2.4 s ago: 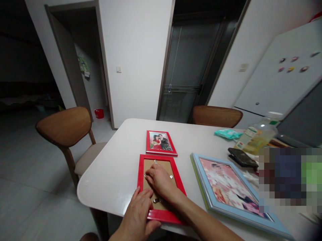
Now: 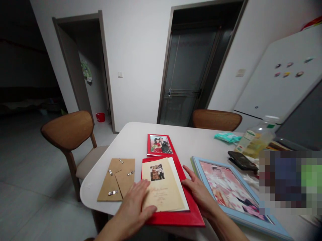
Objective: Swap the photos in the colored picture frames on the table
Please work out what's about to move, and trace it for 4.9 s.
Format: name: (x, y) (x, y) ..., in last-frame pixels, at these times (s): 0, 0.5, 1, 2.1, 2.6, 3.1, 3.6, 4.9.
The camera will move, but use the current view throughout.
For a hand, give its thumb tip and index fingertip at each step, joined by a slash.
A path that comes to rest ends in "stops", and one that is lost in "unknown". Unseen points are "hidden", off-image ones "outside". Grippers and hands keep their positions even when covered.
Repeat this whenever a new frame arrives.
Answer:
red picture frame: (166, 189) (170, 182) (167, 189) (164, 185) stops
purple wedding photo with cream card: (163, 184) (157, 167) (140, 178) (160, 188) (158, 184) (158, 184) (190, 200) (164, 186)
left hand: (150, 206)/(149, 183) (157, 191)/(160, 166) (126, 173)/(120, 162) (152, 188)/(153, 182) (151, 188)/(148, 177) (149, 187)/(147, 174) (171, 209)/(177, 198) (158, 211)/(160, 192)
right hand: (182, 178)/(183, 166) (178, 169)/(180, 155) (185, 186)/(183, 172) (169, 182)/(165, 170) (171, 181)/(165, 169) (170, 181)/(164, 170) (179, 179)/(168, 180) (171, 175)/(174, 169)

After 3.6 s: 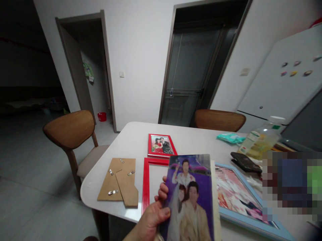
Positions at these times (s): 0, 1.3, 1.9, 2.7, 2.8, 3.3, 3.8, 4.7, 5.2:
brown backing board with stand: (119, 179) (119, 179) (114, 185) (164, 182) (164, 182) (162, 182) stops
purple wedding photo with cream card: (190, 202) (164, 187) (166, 187) hidden hidden hidden hidden hidden hidden
left hand: (171, 211)/(178, 200) (158, 211)/(161, 193) (108, 210)/(111, 192) (162, 206)/(163, 195) (162, 210)/(162, 195) (160, 224)/(157, 210) (157, 223)/(154, 210) (156, 225)/(154, 210) (156, 226)/(154, 211)
right hand: (179, 180)/(168, 181) (171, 176)/(174, 169) (122, 200)/(121, 181) (177, 203)/(172, 191) (176, 202)/(171, 191) (166, 212)/(159, 208) (174, 182)/(169, 181) (152, 179)/(150, 183) (152, 172)/(151, 175)

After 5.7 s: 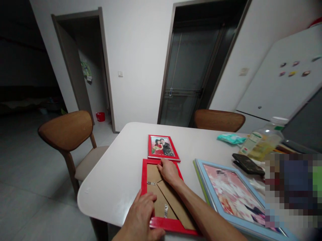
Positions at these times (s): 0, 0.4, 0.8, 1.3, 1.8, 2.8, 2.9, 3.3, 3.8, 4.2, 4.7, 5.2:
red picture frame: (165, 191) (163, 181) (196, 182) (246, 193) (238, 190) (232, 184) stops
brown backing board with stand: (163, 189) (163, 180) (178, 183) hidden hidden hidden hidden hidden hidden hidden hidden hidden
purple wedding photo with cream card: hidden hidden hidden (245, 190) (237, 188) (232, 181) stops
red picture frame: (163, 147) (163, 147) (163, 147) (163, 147) (163, 147) (160, 190) (159, 192) (146, 174) (153, 182) (155, 185) (155, 186) (156, 187)
photo of couple in red dress and dark suit: (163, 147) (163, 147) (163, 147) (163, 147) (163, 147) (160, 187) (159, 190) hidden hidden hidden hidden hidden
left hand: (161, 237)/(159, 216) (160, 215)/(153, 211) (194, 212)/(174, 181) (237, 219)/(231, 186) (227, 227)/(228, 191) (172, 222)/(177, 216) unknown
right hand: (158, 164)/(159, 166) (183, 170)/(177, 169) (204, 182)/(196, 177) (257, 186)/(249, 183) (260, 198)/(254, 192) (185, 189)/(183, 177) (189, 188)/(186, 176) (166, 185)/(163, 172) (161, 197)/(157, 186) (163, 202)/(157, 191) (157, 191)/(153, 188) (164, 176)/(161, 175)

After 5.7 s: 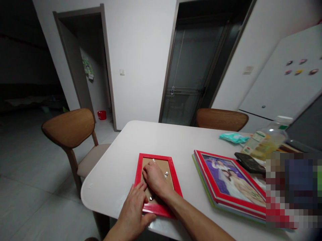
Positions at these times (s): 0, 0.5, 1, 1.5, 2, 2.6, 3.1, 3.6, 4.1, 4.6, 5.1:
red picture frame: (157, 183) (159, 184) (160, 183) (165, 184) (166, 183) (166, 184) (167, 188) stops
brown backing board with stand: (157, 182) (158, 183) (159, 181) (137, 177) (122, 180) (116, 181) stops
photo of couple in red dress and dark suit: hidden hidden hidden (165, 182) (165, 182) (146, 165) (142, 182) (143, 181) (153, 176) (167, 185) (167, 184)
left hand: (149, 216)/(149, 206) (152, 216)/(151, 205) (154, 210)/(152, 188) (129, 175)/(129, 170) (118, 178)/(114, 165) (145, 180)/(145, 164) (121, 191)/(121, 180) (141, 204)/(145, 183) (144, 178)/(143, 168) (153, 205)/(154, 186) (154, 205)/(157, 190)
right hand: (145, 169)/(145, 172) (155, 163)/(154, 160) (166, 187)/(163, 176) (168, 179)/(167, 168) (183, 179)/(182, 165) (180, 177)/(181, 163) (184, 183)/(182, 172) (157, 177)/(160, 164) (165, 173)/(161, 165) (178, 177)/(170, 166) (178, 174)/(171, 164)

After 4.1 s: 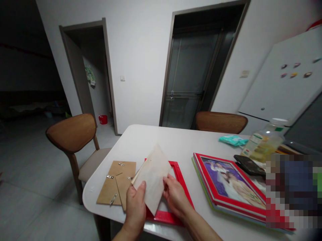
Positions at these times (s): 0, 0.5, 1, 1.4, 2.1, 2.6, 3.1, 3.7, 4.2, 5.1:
brown backing board with stand: (118, 182) (118, 182) (118, 182) (118, 182) (112, 185) (165, 187) (165, 184) stops
photo of couple in red dress and dark suit: (152, 178) (166, 186) (166, 186) (164, 187) (166, 188) hidden hidden hidden hidden hidden
left hand: (143, 179)/(142, 170) (152, 206)/(154, 187) (153, 206)/(156, 192) (148, 208)/(151, 193) (107, 209)/(110, 192) (162, 213)/(161, 194) (163, 223)/(159, 198) (160, 226)/(156, 210) (160, 223)/(158, 199) (161, 227)/(157, 209)
right hand: (164, 175)/(161, 167) (177, 179)/(169, 168) (177, 176)/(171, 167) (175, 178)/(176, 172) (124, 203)/(118, 185) (180, 208)/(174, 193) (176, 205)/(171, 194) (168, 215)/(161, 204) (178, 180)/(173, 185) (155, 178)/(153, 182)

